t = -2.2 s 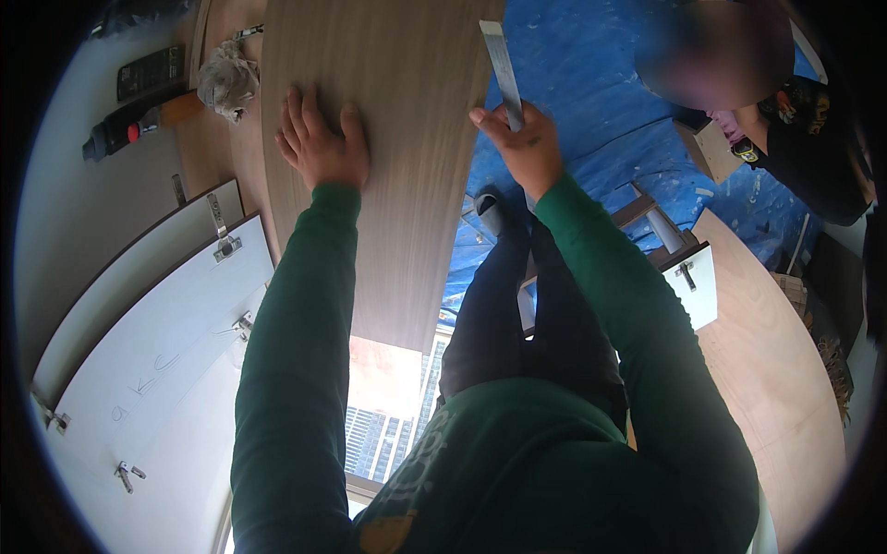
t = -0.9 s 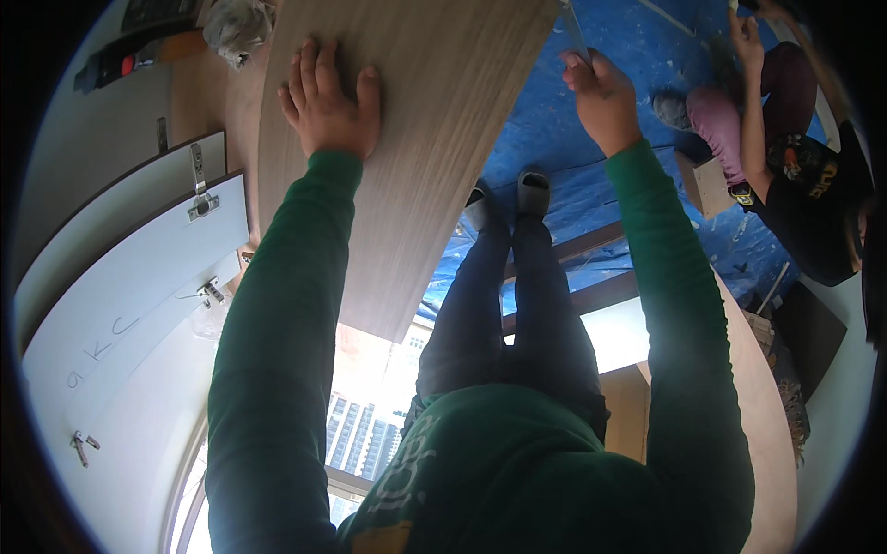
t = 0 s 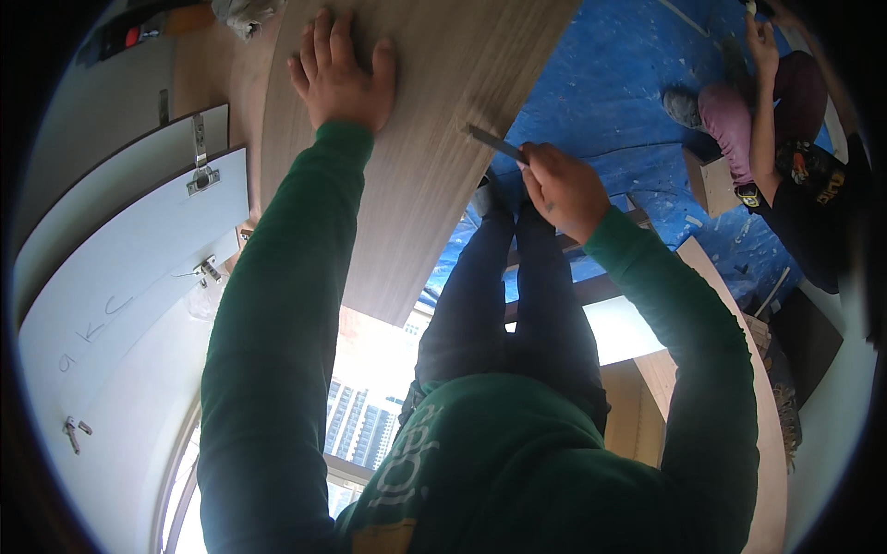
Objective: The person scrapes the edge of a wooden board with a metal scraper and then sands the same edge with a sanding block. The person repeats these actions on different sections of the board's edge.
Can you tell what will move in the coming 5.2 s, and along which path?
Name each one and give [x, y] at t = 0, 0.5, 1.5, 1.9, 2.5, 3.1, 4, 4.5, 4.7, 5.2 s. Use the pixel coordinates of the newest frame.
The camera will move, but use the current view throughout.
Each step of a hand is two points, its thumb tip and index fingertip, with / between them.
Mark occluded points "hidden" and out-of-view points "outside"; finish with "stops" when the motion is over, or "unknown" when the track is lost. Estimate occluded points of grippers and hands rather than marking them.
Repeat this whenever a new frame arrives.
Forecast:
flat steel ruler scraper: [504, 147] [473, 216] [564, 70] [466, 278] [469, 236] [491, 182] [527, 167] [490, 201] [508, 169] [531, 125]
right hand: [528, 159]/[531, 148] [506, 213]/[508, 201] [545, 94]/[543, 92] [462, 272]/[451, 262] [477, 234]/[467, 220] [506, 187]/[499, 168] [490, 191]/[496, 196] [466, 207]/[474, 210] [478, 178]/[481, 181] [518, 137]/[517, 147]

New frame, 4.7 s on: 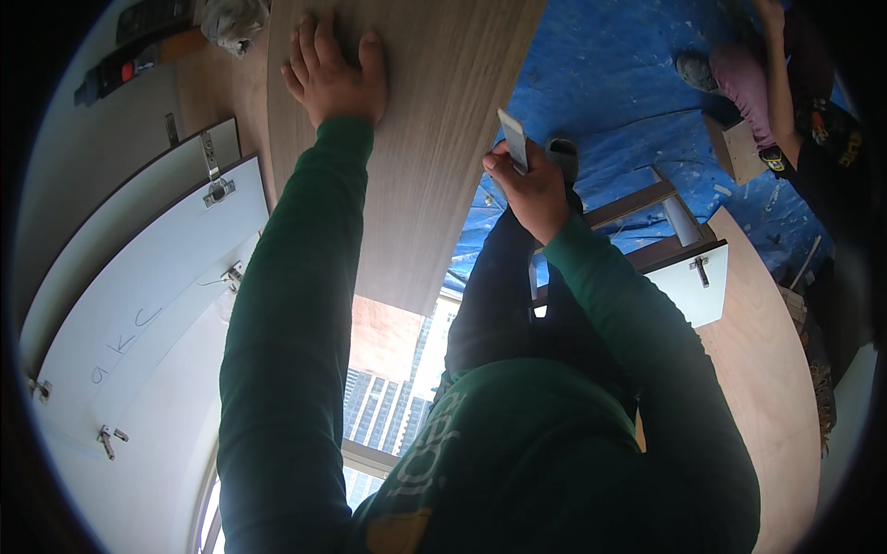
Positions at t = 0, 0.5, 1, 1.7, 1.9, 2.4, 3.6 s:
flat steel ruler scraper: [517, 147] [534, 99] [502, 142] [492, 182] [486, 205] [497, 165] [515, 138]
right hand: [487, 158]/[492, 162] [522, 113]/[523, 123] [522, 148]/[519, 141] [491, 194]/[493, 174] [478, 213]/[489, 193] [482, 181]/[497, 162] [481, 153]/[493, 164]

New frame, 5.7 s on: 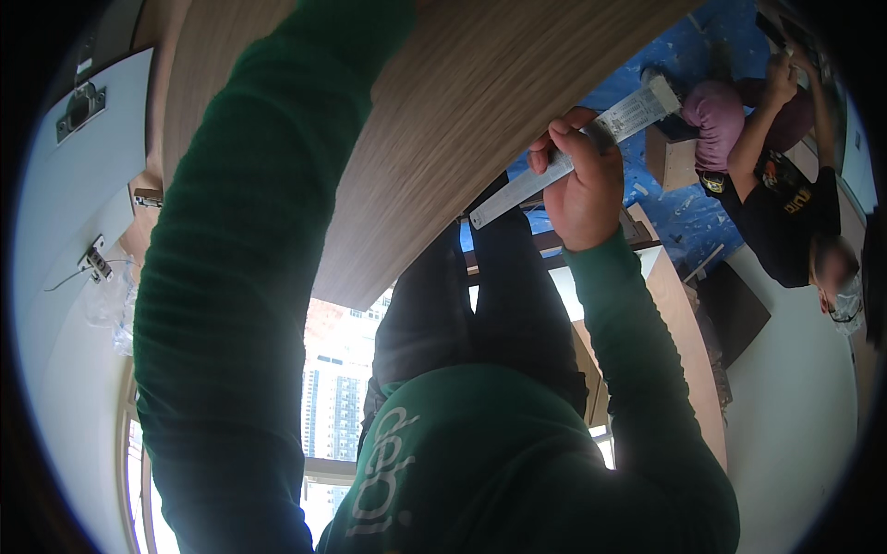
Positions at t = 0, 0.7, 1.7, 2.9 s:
flat steel ruler scraper: [571, 154] [583, 174] hidden hidden
right hand: [562, 128]/[558, 127] [633, 121]/[564, 148] unknown

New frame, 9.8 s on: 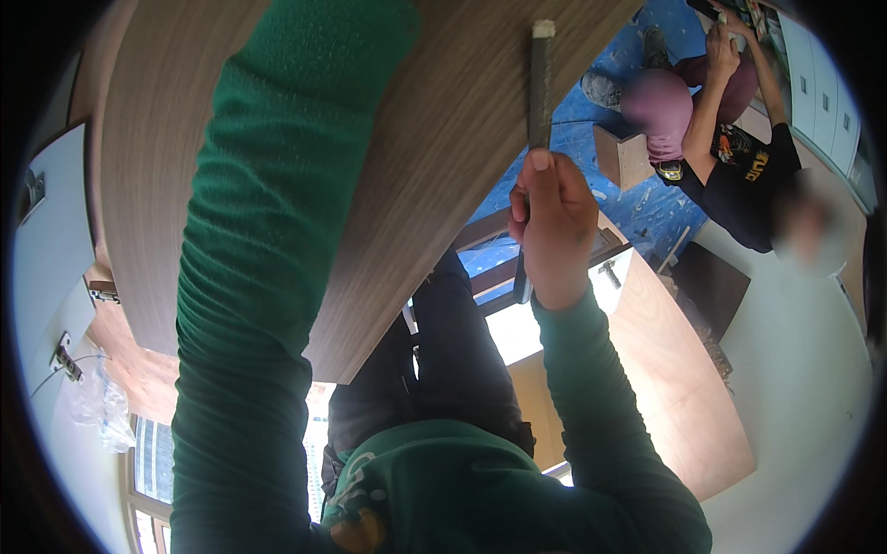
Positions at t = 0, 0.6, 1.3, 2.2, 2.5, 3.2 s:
black-handled metal file: [538, 145] [530, 158] [545, 111] [654, 25] [604, 88] hidden
right hand: [536, 153]/[519, 189] [533, 161]/[515, 195] [540, 111]/[525, 148] [632, 15]/[599, 20] [573, 83]/[547, 106] outside

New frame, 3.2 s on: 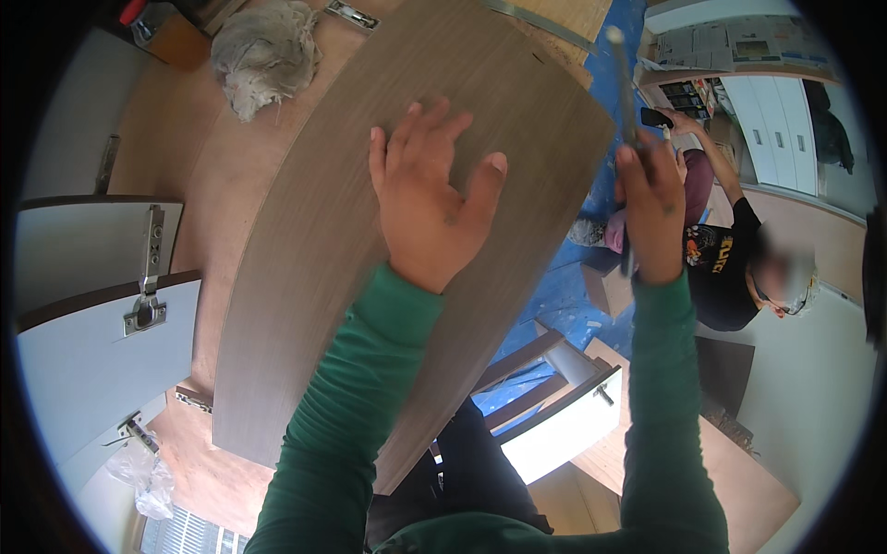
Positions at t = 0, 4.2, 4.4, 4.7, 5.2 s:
black-handled metal file: [628, 132] hidden hidden hidden outside
black and orange utility knife: hidden [507, 344] [503, 346] [551, 325] [547, 10]
right hand: [622, 151]/[618, 141] [504, 354]/[509, 373] [505, 352]/[517, 374] [550, 304]/[548, 332] [537, 9]/[553, 21]

